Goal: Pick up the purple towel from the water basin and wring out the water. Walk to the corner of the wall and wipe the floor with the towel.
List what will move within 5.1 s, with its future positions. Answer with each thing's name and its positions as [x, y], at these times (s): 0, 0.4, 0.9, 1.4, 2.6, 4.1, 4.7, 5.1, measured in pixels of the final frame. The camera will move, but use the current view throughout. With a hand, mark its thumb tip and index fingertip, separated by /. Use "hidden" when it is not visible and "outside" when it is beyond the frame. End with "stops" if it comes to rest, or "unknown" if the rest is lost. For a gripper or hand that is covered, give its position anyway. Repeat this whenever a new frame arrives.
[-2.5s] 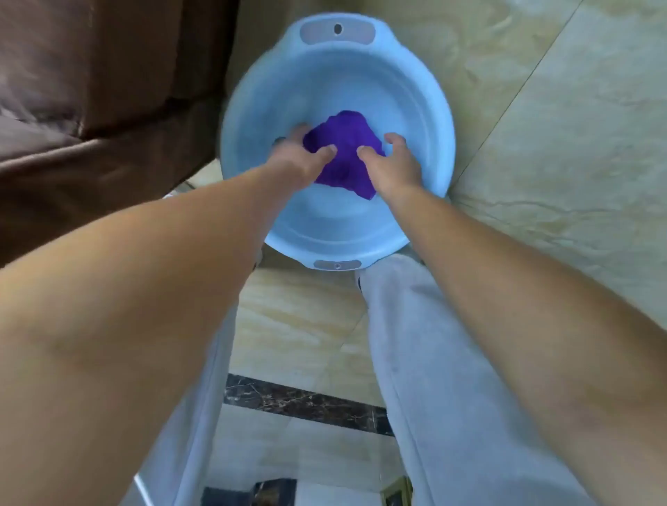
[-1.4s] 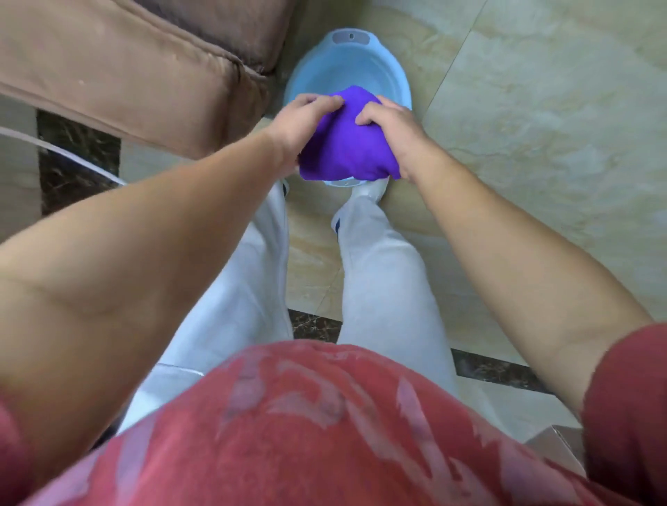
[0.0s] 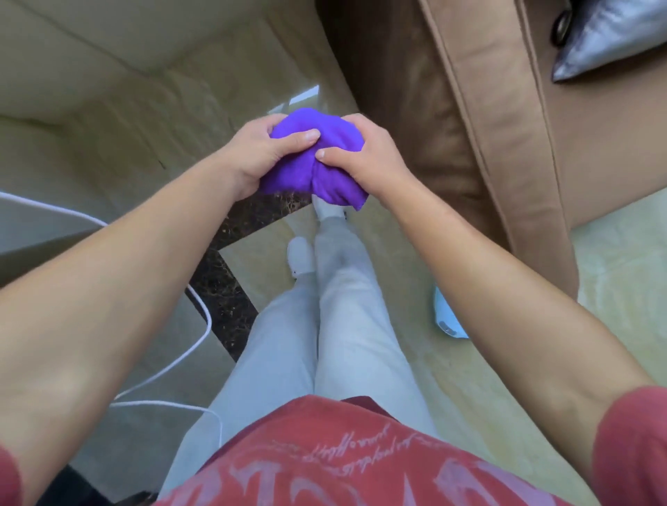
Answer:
purple towel: [315, 157] [271, 28] [272, 47] [271, 40] [164, 91] [90, 131] [90, 153] [124, 206]
left hand: [317, 136]/[310, 130] [265, 5]/outside [265, 36]/[257, 28] [224, 99]/[210, 84] [199, 181]/[173, 168] [182, 196]/[144, 201] [156, 204]/[134, 224] [179, 235]/[152, 254]
right hand: [318, 154]/[329, 136] [265, 22]/outside [276, 47]/[275, 32] [271, 38]/[275, 10] [169, 112]/[157, 90] [96, 143]/[89, 143] [104, 175]/[88, 165] [142, 226]/[123, 220]

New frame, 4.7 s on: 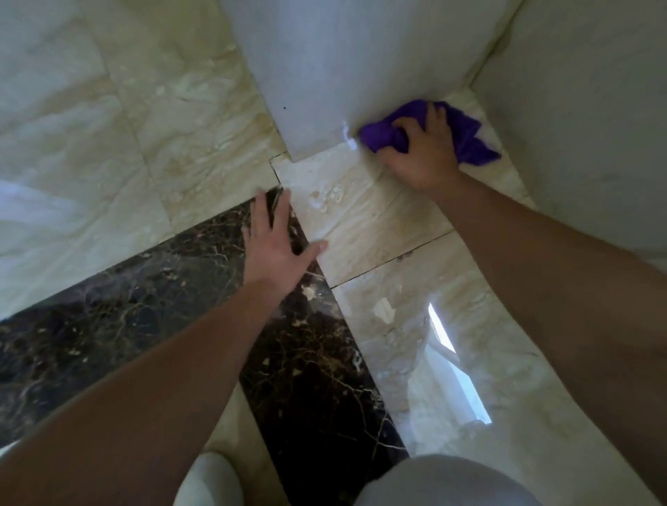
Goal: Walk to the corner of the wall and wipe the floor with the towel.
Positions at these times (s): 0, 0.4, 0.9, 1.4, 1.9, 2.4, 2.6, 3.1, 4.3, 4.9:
purple towel: [425, 134] [322, 176] [274, 203] [240, 167] [220, 114] [204, 74] [200, 65] [200, 67] outside outside
left hand: [325, 240]/[282, 190] [257, 266]/[221, 206] [200, 236]/[182, 185] [154, 192]/[136, 157] [143, 153]/[117, 123] [108, 107]/[99, 80] [110, 113]/[99, 80] [112, 117]/[104, 85] [23, 40]/[2, 27] [24, 39]/outside
right hand: [384, 150]/[399, 123] [278, 206]/[294, 167] [263, 252]/[262, 206] [222, 208]/[237, 168] [196, 135]/[218, 107] [177, 114]/[202, 67] [180, 126]/[200, 69] [174, 127]/[199, 72] outside outside

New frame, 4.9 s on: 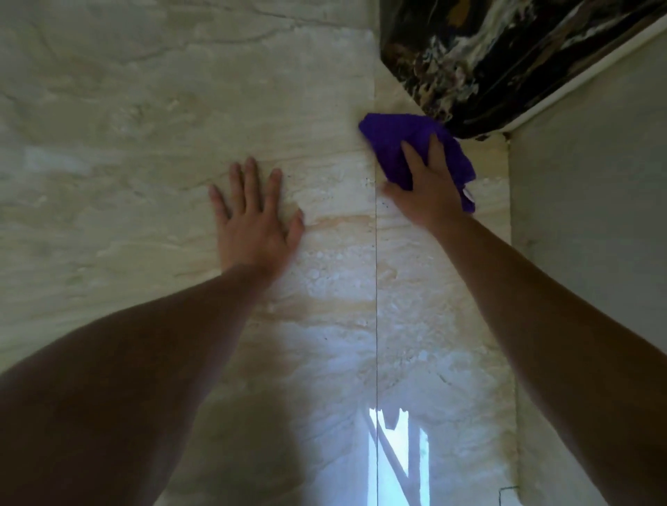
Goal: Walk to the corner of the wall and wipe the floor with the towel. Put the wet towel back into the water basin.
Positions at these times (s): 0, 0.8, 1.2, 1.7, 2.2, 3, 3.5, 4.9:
purple towel: [417, 154] [442, 160] [470, 189] [503, 407] hidden hidden hidden outside
left hand: [297, 212]/[270, 172] [295, 213]/[269, 172] [294, 211]/[269, 171] [329, 325]/[314, 287] unknown
right hand: [382, 184]/[409, 142] [431, 187]/[438, 157] [471, 217]/[480, 182] [515, 411]/[509, 382] unknown

